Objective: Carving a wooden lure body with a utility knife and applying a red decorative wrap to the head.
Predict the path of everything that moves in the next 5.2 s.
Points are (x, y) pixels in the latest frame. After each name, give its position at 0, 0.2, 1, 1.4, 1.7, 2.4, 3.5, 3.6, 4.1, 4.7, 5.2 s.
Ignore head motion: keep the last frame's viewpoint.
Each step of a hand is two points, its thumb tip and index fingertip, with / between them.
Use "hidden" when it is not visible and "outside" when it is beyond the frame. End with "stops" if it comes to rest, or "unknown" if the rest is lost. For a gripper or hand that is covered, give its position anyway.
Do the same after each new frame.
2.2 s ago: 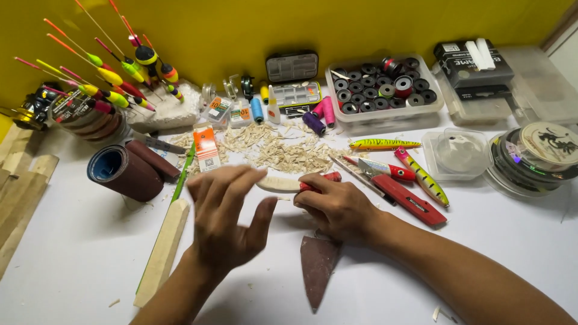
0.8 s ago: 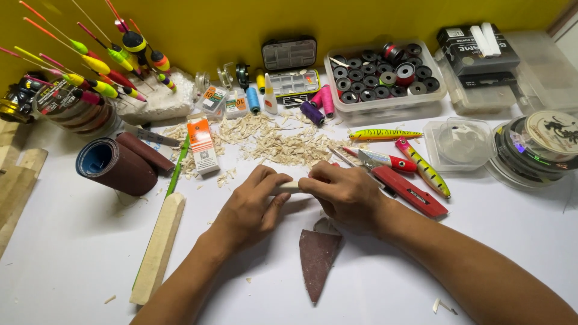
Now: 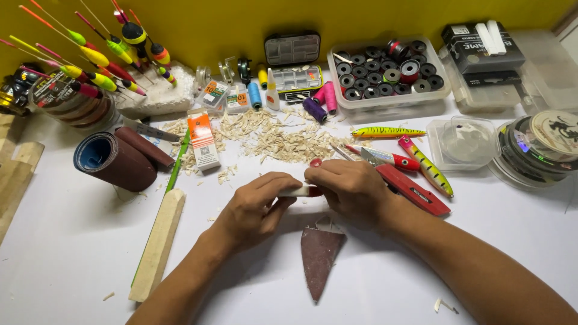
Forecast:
wooden lure body with red wrapped head: (294, 191) (288, 176) (278, 166) (293, 182) (290, 177) (298, 182) (289, 179) (290, 180) (299, 194) (301, 194) (297, 181)
left hand: (296, 192)/(303, 182) (284, 180)/(289, 169) (277, 172)/(281, 161) (288, 184)/(295, 173) (286, 180)/(294, 171) (290, 183)/(300, 177) (285, 182)/(292, 172) (287, 181)/(295, 172) (293, 194)/(302, 186) (296, 193)/(305, 187) (292, 186)/(302, 180)
right hand: (312, 178)/(303, 180) (311, 175)/(304, 178) (308, 193)/(299, 195) (319, 171)/(309, 175) (309, 189)/(301, 190) (316, 180)/(302, 181) (307, 190)/(302, 195) (308, 197)/(299, 199) (316, 179)/(307, 182) (317, 179)/(305, 176) (311, 193)/(296, 192)

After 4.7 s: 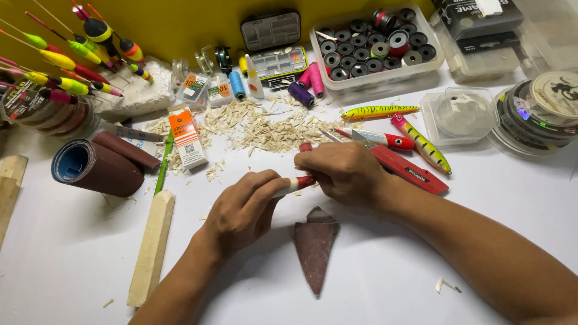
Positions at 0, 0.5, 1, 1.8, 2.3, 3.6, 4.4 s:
wooden lure body with red wrapped head: (288, 186) (282, 173) (280, 178) (281, 178) (268, 171) (279, 180) (282, 176)
left hand: (283, 186)/(290, 179) (278, 179)/(288, 172) (272, 189)/(279, 185) (283, 183)/(277, 188) (270, 178)/(253, 172) (281, 183)/(272, 185) (291, 187)/(277, 180)
right hand: (306, 168)/(293, 166) (299, 184)/(284, 184) (298, 190)/(295, 189) (302, 168)/(293, 172) (292, 179)/(288, 178) (299, 171)/(288, 170) (299, 184)/(290, 181)

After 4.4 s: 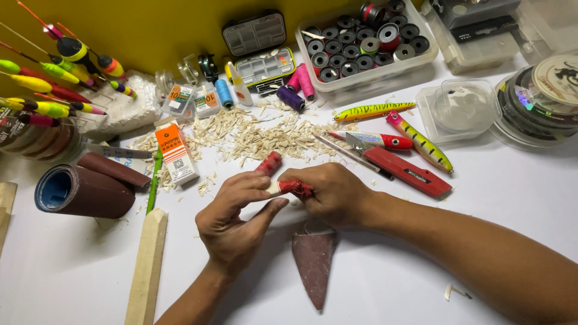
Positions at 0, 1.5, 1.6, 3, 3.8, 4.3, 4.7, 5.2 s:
wooden lure body with red wrapped head: (273, 189) (261, 187) (256, 187) (262, 187) (262, 184) (267, 185) stops
left hand: (283, 200)/(268, 194) (266, 190)/(266, 182) (269, 186)/(262, 180) (275, 189)/(265, 177) (274, 187)/(263, 174) (277, 187)/(266, 175) stops
right hand: (293, 194)/(283, 191) (285, 198)/(282, 200) (285, 199)/(282, 201) (287, 187)/(283, 160) (296, 169)/(291, 148) (292, 175)/(288, 151) (291, 177)/(287, 149) (295, 175)/(287, 153)

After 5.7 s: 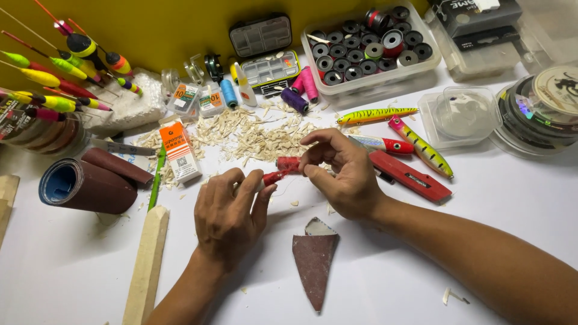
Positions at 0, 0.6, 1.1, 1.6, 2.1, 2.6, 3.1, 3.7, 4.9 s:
wooden lure body with red wrapped head: (262, 182) (269, 184) (268, 185) (265, 182) (272, 186) (275, 189) (275, 192) (269, 186) (282, 203)
left hand: (273, 183)/(262, 173) (278, 186)/(268, 175) (278, 186)/(268, 175) (275, 184)/(265, 174) (280, 188)/(271, 176) (286, 192)/(276, 181) (283, 197)/(273, 185) (275, 186)/(266, 177) (293, 205)/(287, 191)
right hand: (307, 166)/(300, 144) (296, 177)/(292, 147) (295, 177)/(293, 149) (298, 176)/(295, 148) (294, 181)/(293, 149) (299, 178)/(291, 155) (319, 158)/(306, 145) (284, 209)/(281, 154) (290, 177)/(284, 179)

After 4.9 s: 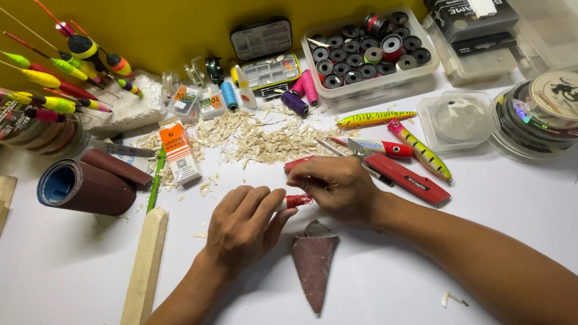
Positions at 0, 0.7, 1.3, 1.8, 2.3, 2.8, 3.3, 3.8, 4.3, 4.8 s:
wooden lure body with red wrapped head: (282, 204) (272, 182) (288, 205) (269, 193) (279, 190) (281, 201) (281, 204) (282, 202) (284, 206) (273, 194)
left hand: (293, 206)/(287, 191) (273, 187)/(273, 169) (292, 209)/(290, 200) (272, 199)/(271, 183) (278, 194)/(279, 181) (292, 207)/(283, 194) (287, 203)/(282, 196) (286, 202)/(282, 197) (286, 211)/(284, 199) (269, 198)/(271, 185)
right hand: (290, 178)/(284, 180) (289, 199)/(284, 198) (294, 186)/(294, 185) (289, 201)/(284, 195) (301, 193)/(284, 194) (294, 203)/(288, 200) (292, 201)/(284, 198) (291, 201)/(285, 194) (289, 187)/(290, 185) (290, 205)/(283, 199)

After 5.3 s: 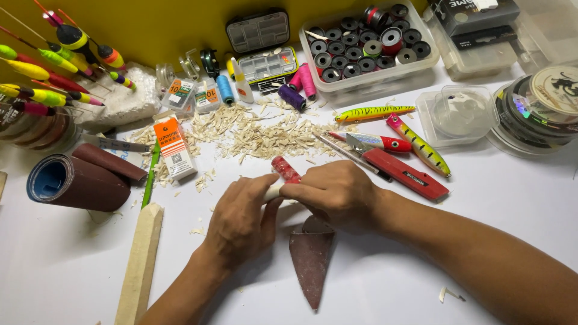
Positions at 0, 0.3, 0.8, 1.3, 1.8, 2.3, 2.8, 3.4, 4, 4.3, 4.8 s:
wooden lure body with red wrapped head: (271, 193) (278, 201) (268, 184) (270, 187) (277, 203) (261, 181) (281, 202) (277, 187) (270, 186) (280, 201) (261, 180)
left hand: (280, 194)/(281, 174) (281, 209)/(277, 199) (262, 193)/(269, 180) (275, 193)/(275, 175) (274, 214)/(267, 209) (263, 187)/(260, 176) (283, 203)/(286, 199) (274, 187)/(278, 183) (270, 188)/(270, 189) (281, 205)/(278, 206) (259, 182)/(263, 177)
right hand: (294, 196)/(278, 191) (296, 174)/(284, 176) (300, 190)/(291, 200) (296, 192)/(285, 190) (288, 185)/(287, 185) (285, 207)/(274, 203) (293, 180)/(279, 184) (291, 198)/(272, 196) (291, 205)/(273, 202) (293, 181)/(279, 186) (287, 202)/(275, 202)

